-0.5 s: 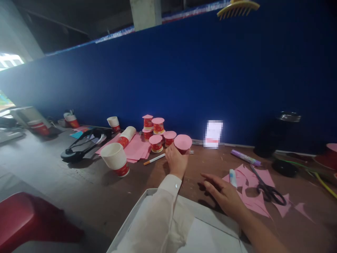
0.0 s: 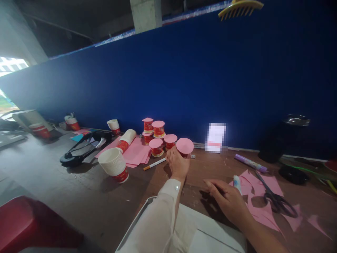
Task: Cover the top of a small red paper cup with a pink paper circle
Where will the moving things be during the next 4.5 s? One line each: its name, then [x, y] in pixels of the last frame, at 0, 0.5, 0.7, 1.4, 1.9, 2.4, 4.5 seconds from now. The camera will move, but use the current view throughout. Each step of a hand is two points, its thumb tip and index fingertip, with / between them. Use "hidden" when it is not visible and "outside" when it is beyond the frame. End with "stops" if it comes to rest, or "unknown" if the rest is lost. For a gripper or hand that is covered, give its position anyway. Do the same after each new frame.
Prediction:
red paper cup with pink paper lid: [184, 149] [183, 144] [178, 138] [170, 131] stops
left hand: [187, 153]/[177, 146] [185, 147]/[175, 140] [180, 140]/[170, 134] [175, 135]/[165, 132] [174, 134]/[163, 130] [174, 132]/[161, 129] [186, 173]/[186, 172]
right hand: [207, 181]/[203, 183] [214, 179]/[208, 178] [206, 178]/[202, 182] [204, 177]/[204, 187] stops

